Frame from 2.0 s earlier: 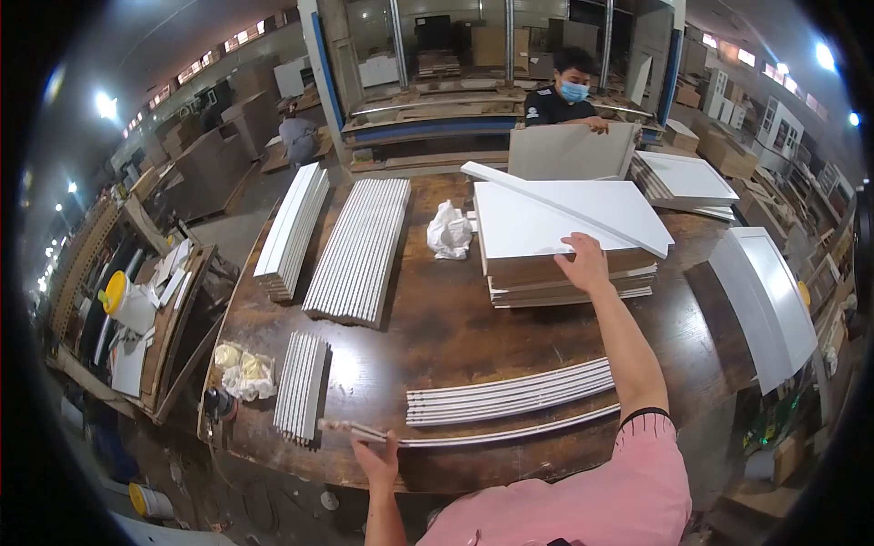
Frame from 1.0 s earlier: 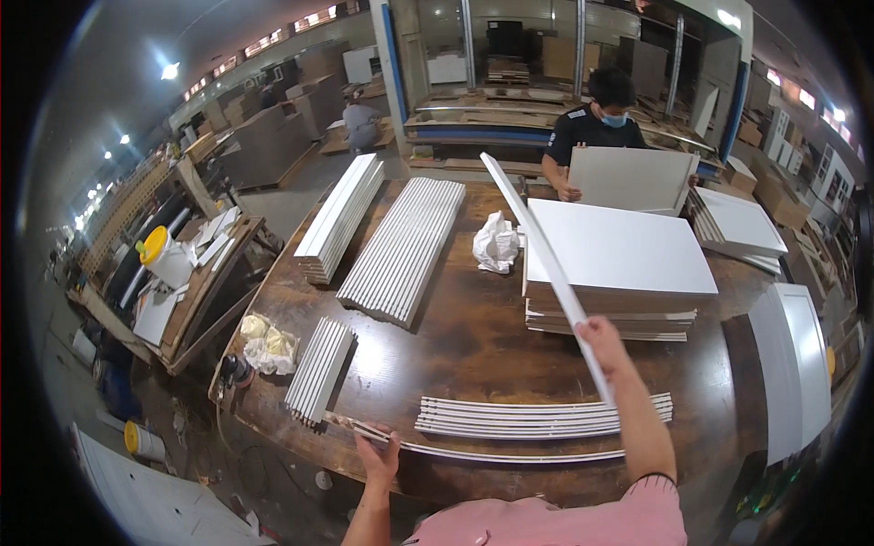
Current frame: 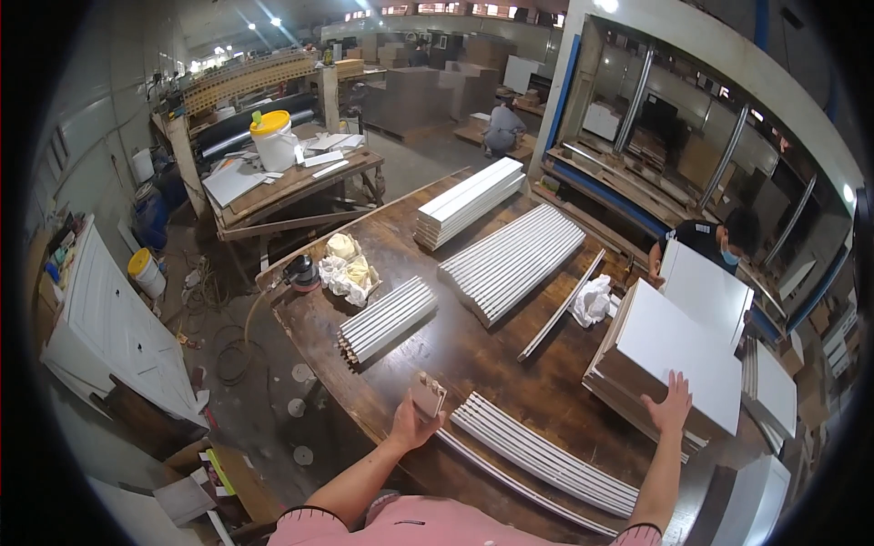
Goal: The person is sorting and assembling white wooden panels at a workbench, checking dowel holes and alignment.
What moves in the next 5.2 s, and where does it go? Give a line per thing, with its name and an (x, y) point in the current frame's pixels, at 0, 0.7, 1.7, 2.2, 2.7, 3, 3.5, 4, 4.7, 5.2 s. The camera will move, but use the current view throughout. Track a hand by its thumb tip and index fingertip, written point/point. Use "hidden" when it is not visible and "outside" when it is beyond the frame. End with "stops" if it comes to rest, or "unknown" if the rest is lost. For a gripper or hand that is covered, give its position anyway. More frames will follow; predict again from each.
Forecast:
large flat white panel: (683, 352) (648, 391) (541, 461) (542, 467) (554, 474) (552, 475) (521, 456) (527, 458) (514, 453) (513, 444)
short white rail with dowels: (427, 396) (447, 372) (435, 389) (421, 396) (414, 379) (415, 391) (402, 373) (430, 384) stops
long white grooved strip: (526, 491) (526, 491) (526, 491) (526, 491) (526, 491) (526, 491) hidden hidden (505, 482) (499, 473)
left hand: (442, 414)/(425, 389) (443, 409)/(434, 379) (433, 421)/(434, 393) (428, 422)/(424, 404) (415, 416)/(420, 403) (422, 418)/(426, 411) (418, 412)/(425, 401) (450, 400)/(442, 366) (447, 404)/(441, 383) (418, 353)/(442, 376)
right hand: (651, 396)/(672, 374) (707, 414)/(734, 378) (580, 482)/(581, 453) (576, 483)/(579, 466) (605, 495)/(609, 473) (622, 509)/(644, 505) (594, 496)/(616, 497) (589, 499)/(614, 497) (594, 497)/(615, 496) (601, 496)/(620, 486)

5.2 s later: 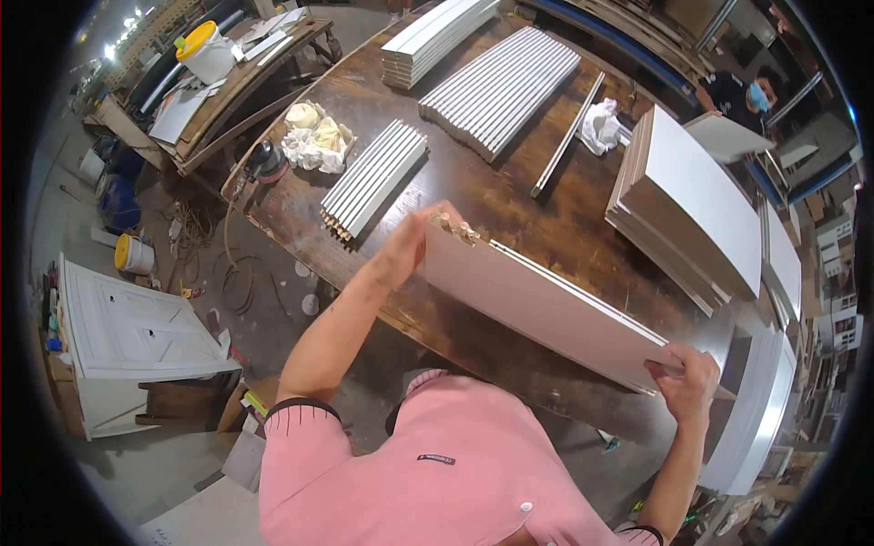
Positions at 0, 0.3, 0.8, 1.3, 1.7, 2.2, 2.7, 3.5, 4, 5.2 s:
large flat white panel: (560, 313) (565, 318) (589, 340) (590, 359) (604, 379) (501, 367) (525, 358) (573, 350) (567, 336) (573, 327)
short white rail with dowels: (445, 250) (438, 253) (371, 233) (385, 226) (382, 242) (347, 239) (378, 229) (429, 256) (480, 275) (524, 286)
long white grooved strip: (539, 341) (538, 345) (568, 350) (595, 354) (615, 362) (518, 343) (540, 348) (542, 357) (545, 369) (538, 346)
left hand: (417, 212)/(454, 235) (433, 236)/(453, 246) (385, 226)/(411, 241) (351, 187)/(386, 189) (368, 203)/(357, 175) (334, 200)/(337, 180) (378, 184)/(361, 166) (426, 213)/(406, 197) (469, 264)/(481, 224) (291, 228)/(294, 223)
right hand: (652, 363)/(672, 353) (694, 391)/(708, 381) (694, 388)/(725, 361) (630, 391)/(641, 386) (651, 396)/(657, 383) (715, 387)/(703, 347) (688, 386)/(685, 381) (686, 423)/(686, 412) (709, 339)/(699, 305) (687, 304)/(689, 288)

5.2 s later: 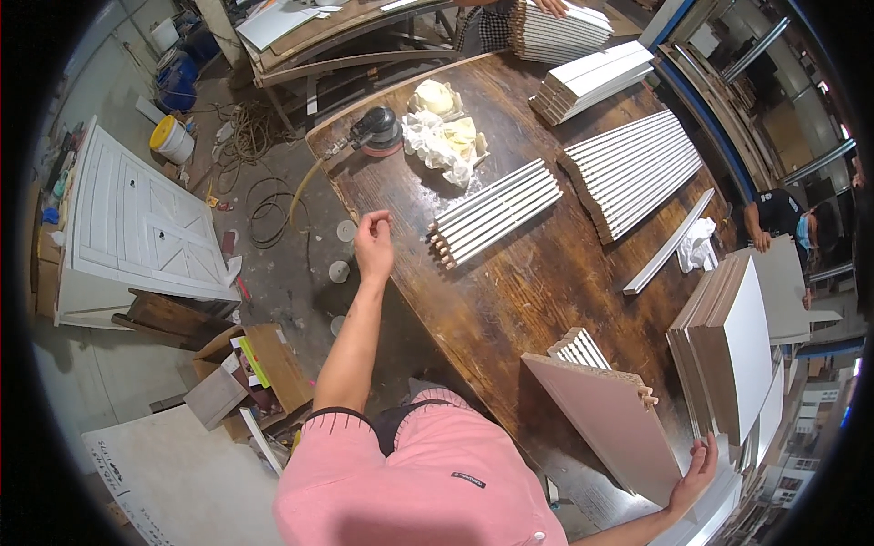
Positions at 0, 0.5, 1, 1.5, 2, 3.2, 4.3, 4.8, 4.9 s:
large flat white panel: (612, 426) (609, 426) (619, 431) (625, 436) (629, 436) (669, 480) (669, 495) (675, 490) (677, 486)
short white rail with dowels: (587, 374) (580, 374) (571, 371) (574, 369) (575, 371) (663, 434) (702, 497) (710, 485) (711, 481)
long white grooved strip: (576, 430) (575, 431) (579, 433) (594, 444) (599, 445) hidden hidden hidden hidden
short white rail with dowels: (488, 191) (488, 191) (487, 197) (488, 191) (490, 188) (671, 496) (681, 514) (687, 510) (685, 505)
left hand: (383, 217)/(387, 212) (438, 236)/(431, 227) (424, 231)/(430, 216) (464, 248)/(453, 220) (455, 236)/(446, 220) (659, 479)/(699, 453) (671, 489)/(680, 485) (676, 485)/(685, 478) (677, 483)/(685, 473)
right hand: (705, 447)/(709, 433) (700, 449)/(707, 435) (694, 447)/(706, 433) (688, 450)/(704, 436) (686, 449)/(702, 437) (721, 519)/(726, 503) (697, 517)/(698, 515) (695, 514)/(702, 505) (697, 510)/(704, 500)

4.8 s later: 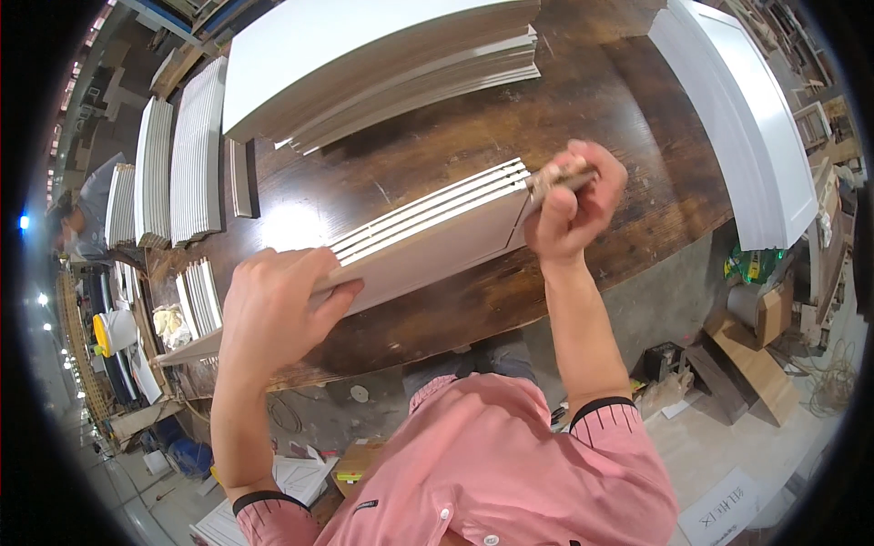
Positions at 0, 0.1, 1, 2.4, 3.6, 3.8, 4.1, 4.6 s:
large flat white panel: (403, 266) (385, 265) (384, 295) (365, 254) (346, 302) (342, 298) (343, 290) (346, 302)
short white rail with dowels: (191, 351) (178, 359) (176, 395) (208, 339) (208, 356) (208, 350) (204, 347) (204, 358)
long white grooved strip: hidden hidden (387, 329) (369, 314) hidden hidden (357, 313) (346, 325)
short white rail with dowels: (546, 202) (531, 204) (543, 221) (570, 168) (586, 213) (585, 204) (584, 194) (583, 204)
left hand: (349, 288)/(319, 283) (349, 282)/(320, 271) (366, 303)/(333, 294) (295, 279)/(272, 268) (218, 354)/(210, 347) (218, 350)/(210, 341) (217, 341)/(203, 338) (218, 353)/(205, 350)
right hand: (547, 199)/(577, 141) (541, 188)/(565, 133) (548, 223)/(541, 189) (524, 239)/(520, 221) (513, 254)/(519, 233) (514, 253)/(518, 231) (525, 247)/(530, 222) (517, 254)/(522, 226)

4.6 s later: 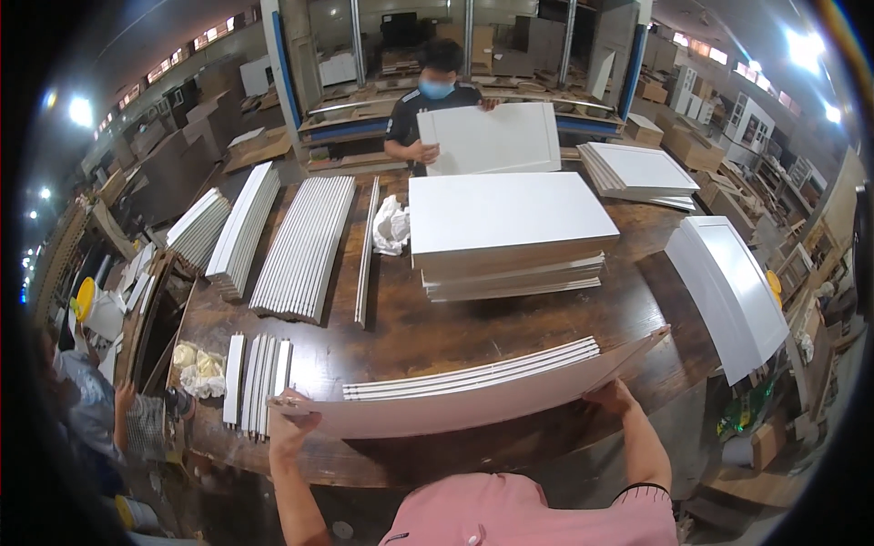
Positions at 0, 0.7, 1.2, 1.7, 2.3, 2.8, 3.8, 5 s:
large flat white panel: (471, 405) (463, 386) (477, 392) (483, 381) (465, 388) (448, 393) (439, 394) (448, 384)
short white rail with dowels: (298, 409) (313, 404) (289, 404) (291, 396) (301, 396) (313, 397) (316, 400) (313, 385)
long white grooved strip: (464, 425) (459, 424) (479, 417) (480, 417) (457, 424) (448, 427) (434, 429) (451, 423)
short white rail with dowels: (631, 359) (641, 343) (635, 347) (626, 345) (623, 355) (616, 360) (609, 361) (616, 357)
left hand: (320, 412)/(304, 403) (347, 415)/(331, 396) (332, 414)/(316, 395) (330, 404)/(312, 387) (344, 413)/(330, 395) (348, 416)/(330, 397) (341, 406)/(317, 386) (340, 392)/(322, 373)
right hand: (583, 395)/(587, 377) (594, 381)/(598, 367) (591, 390)/(592, 377) (585, 389)/(594, 372) (683, 335)/(693, 312) (576, 354)/(594, 338) (578, 359)/(596, 344) (576, 347)/(581, 323)

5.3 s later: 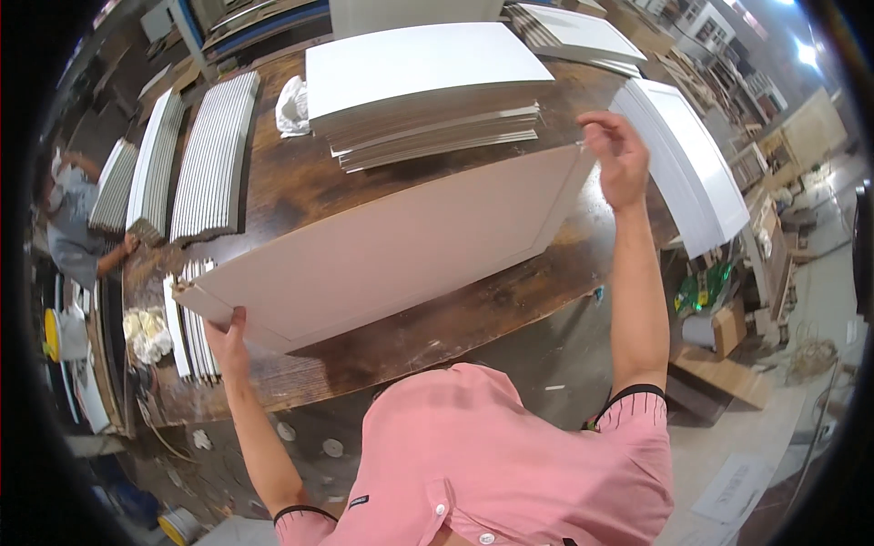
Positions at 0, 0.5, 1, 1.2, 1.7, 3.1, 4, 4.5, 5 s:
large flat white panel: (403, 243) (408, 233) (405, 217) (406, 213) (436, 253) (489, 253) (404, 268) (377, 259) (380, 270)
short white rail with dowels: (225, 317) (230, 310) (230, 298) (228, 298) (223, 336) (290, 337) (241, 339) (263, 317) (259, 326)
long white grooved strip: (421, 298) (428, 294) (434, 290) (434, 287) (442, 292) (506, 274) (435, 299) (397, 310) (395, 315)
short white rail with dowels: (567, 198) (550, 185) (534, 174) (533, 176) (567, 207) (581, 244) (589, 236) stops
left hand: (240, 305)/(223, 290) (231, 289)/(220, 278) (232, 275)/(219, 259) (231, 276)/(218, 261) (170, 318)/(189, 304) (473, 251)/(441, 246) (484, 241)/(473, 228) (249, 342)/(261, 326) (263, 346)/(272, 329)
right hand: (588, 129)/(584, 120) (568, 223)/(567, 219) (541, 238)/(539, 232) (541, 238)/(540, 234) (570, 221)/(557, 219) (587, 227)/(589, 220) (556, 211)/(550, 209) (570, 201)/(554, 192) (572, 206)/(558, 196)

